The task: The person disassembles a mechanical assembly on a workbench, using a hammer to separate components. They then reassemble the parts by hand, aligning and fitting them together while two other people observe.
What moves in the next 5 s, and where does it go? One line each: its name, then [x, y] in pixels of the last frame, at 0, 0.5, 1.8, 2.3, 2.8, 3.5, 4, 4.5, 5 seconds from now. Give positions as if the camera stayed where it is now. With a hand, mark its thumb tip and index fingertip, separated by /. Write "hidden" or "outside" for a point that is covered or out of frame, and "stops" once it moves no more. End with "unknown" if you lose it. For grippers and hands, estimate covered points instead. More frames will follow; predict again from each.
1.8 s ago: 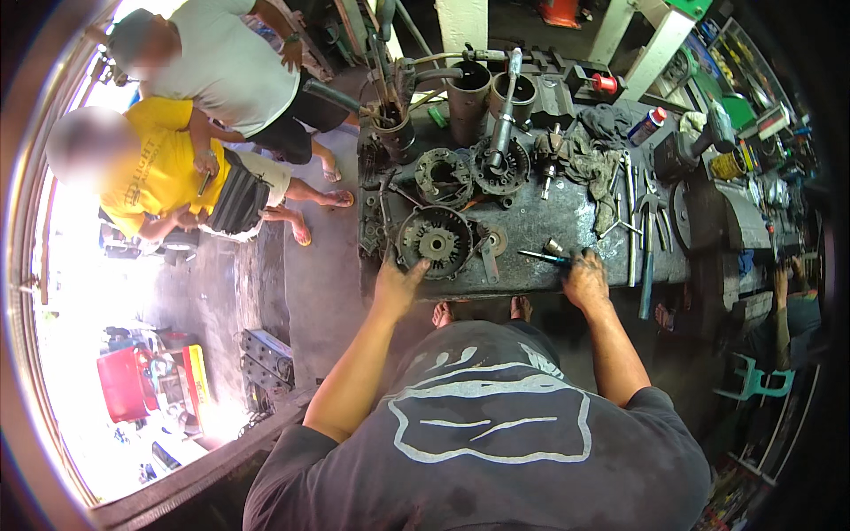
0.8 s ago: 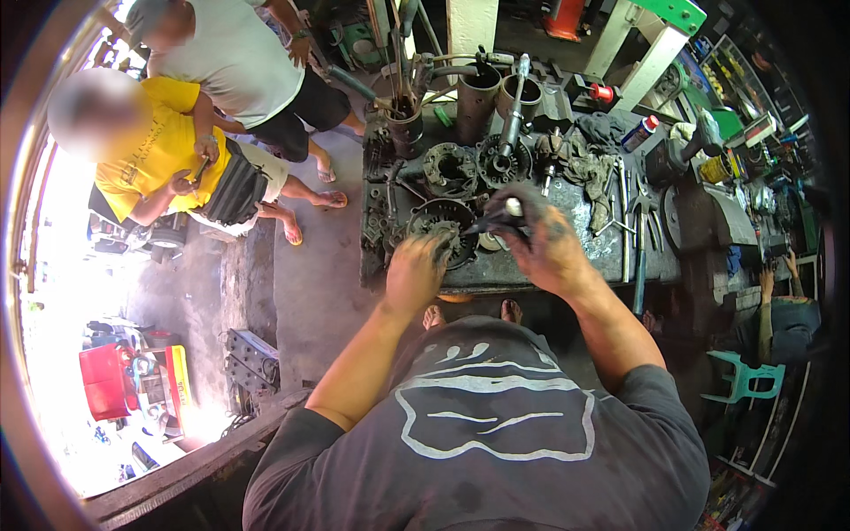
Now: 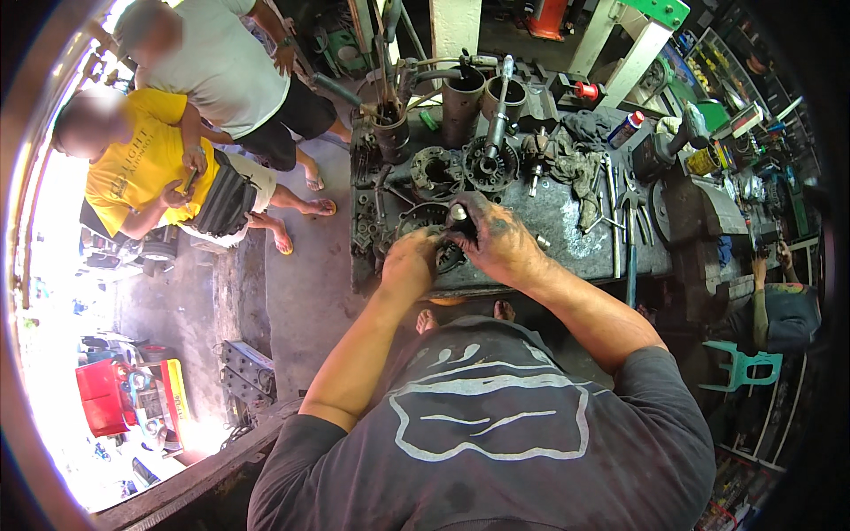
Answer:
blue-handled screwdriver with steel cap: [454, 223] [424, 231] [461, 206] [464, 213] [461, 221] [451, 223] [432, 225] [413, 228] [402, 232]
claw hammer with blue grip: [631, 244] [631, 244] [519, 257] [501, 247] [496, 222] [517, 217] [533, 215] [610, 243] [603, 234]
left hand: [431, 250]/[435, 242] [444, 229]/[435, 214] [486, 216]/[483, 207] [484, 223]/[479, 213] [483, 225]/[483, 206] [479, 228]/[481, 211] [465, 226]/[457, 216] [444, 222]/[440, 218] [430, 226]/[424, 221]
right hand: [452, 239]/[452, 202] [470, 249]/[468, 225] [490, 214]/[470, 207] [487, 218]/[463, 205] [500, 219]/[481, 200] [493, 223]/[478, 199] [497, 241]/[497, 227] [581, 237]/[568, 219] [576, 143]/[587, 141]

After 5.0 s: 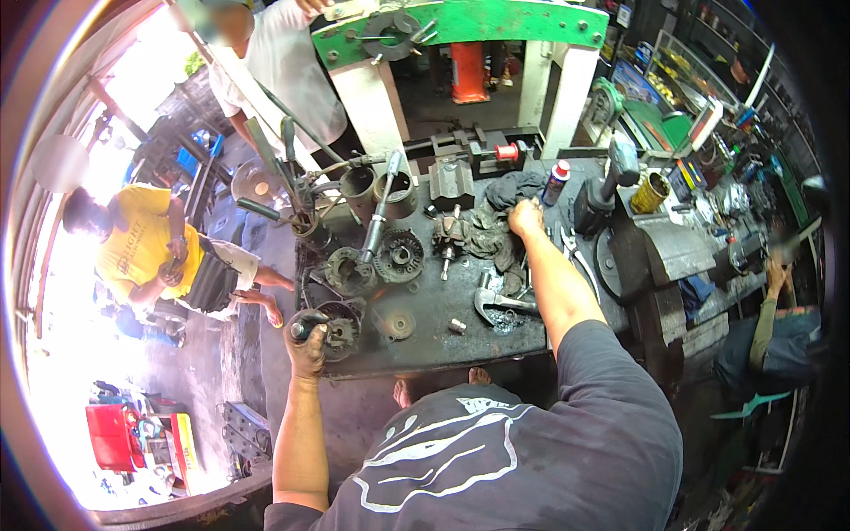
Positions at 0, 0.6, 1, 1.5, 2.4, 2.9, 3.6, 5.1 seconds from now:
blue-handled screwdriver with steel cap: [301, 331] [310, 328] [343, 322] hidden hidden hidden [369, 308] [334, 322]
dark grey rag: [514, 190] [521, 255] [331, 330] [303, 350] [252, 336] [225, 347] [315, 351] [178, 462]
left hand: [323, 325]/[323, 319] [336, 322]/[333, 317] [359, 328]/[356, 310] [378, 350]/[379, 335] [372, 360]/[371, 346] [369, 354]/[368, 334] [369, 332]/[368, 320] [368, 328]/[364, 323]
right hand: [508, 209]/[523, 203] [546, 210]/[535, 210] [396, 316]/[383, 281] [350, 320]/[355, 310] [324, 352]/[324, 348] [327, 320]/[327, 322] [388, 310]/[385, 266] [293, 330]/[301, 320]

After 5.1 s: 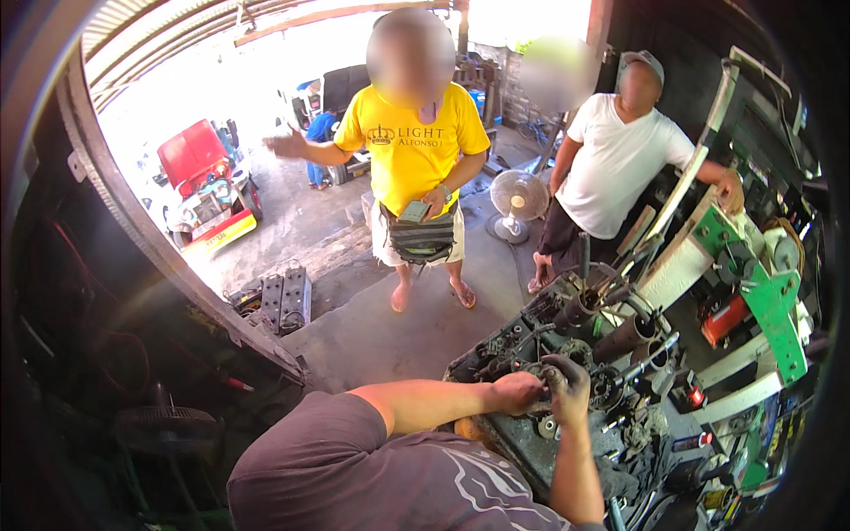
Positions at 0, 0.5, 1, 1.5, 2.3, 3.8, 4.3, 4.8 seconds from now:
blue-handled screwdriver with steel cap: [546, 385] [558, 395] [551, 400] [557, 398] [555, 401] [563, 399] stops
right hand: [543, 369]/[545, 365] [564, 390]/[572, 383] [570, 406]/[558, 389] [568, 408]/[575, 389] [553, 402]/[562, 383] [564, 404]/[574, 375] [568, 407]/[581, 386] [565, 399]/[575, 380]

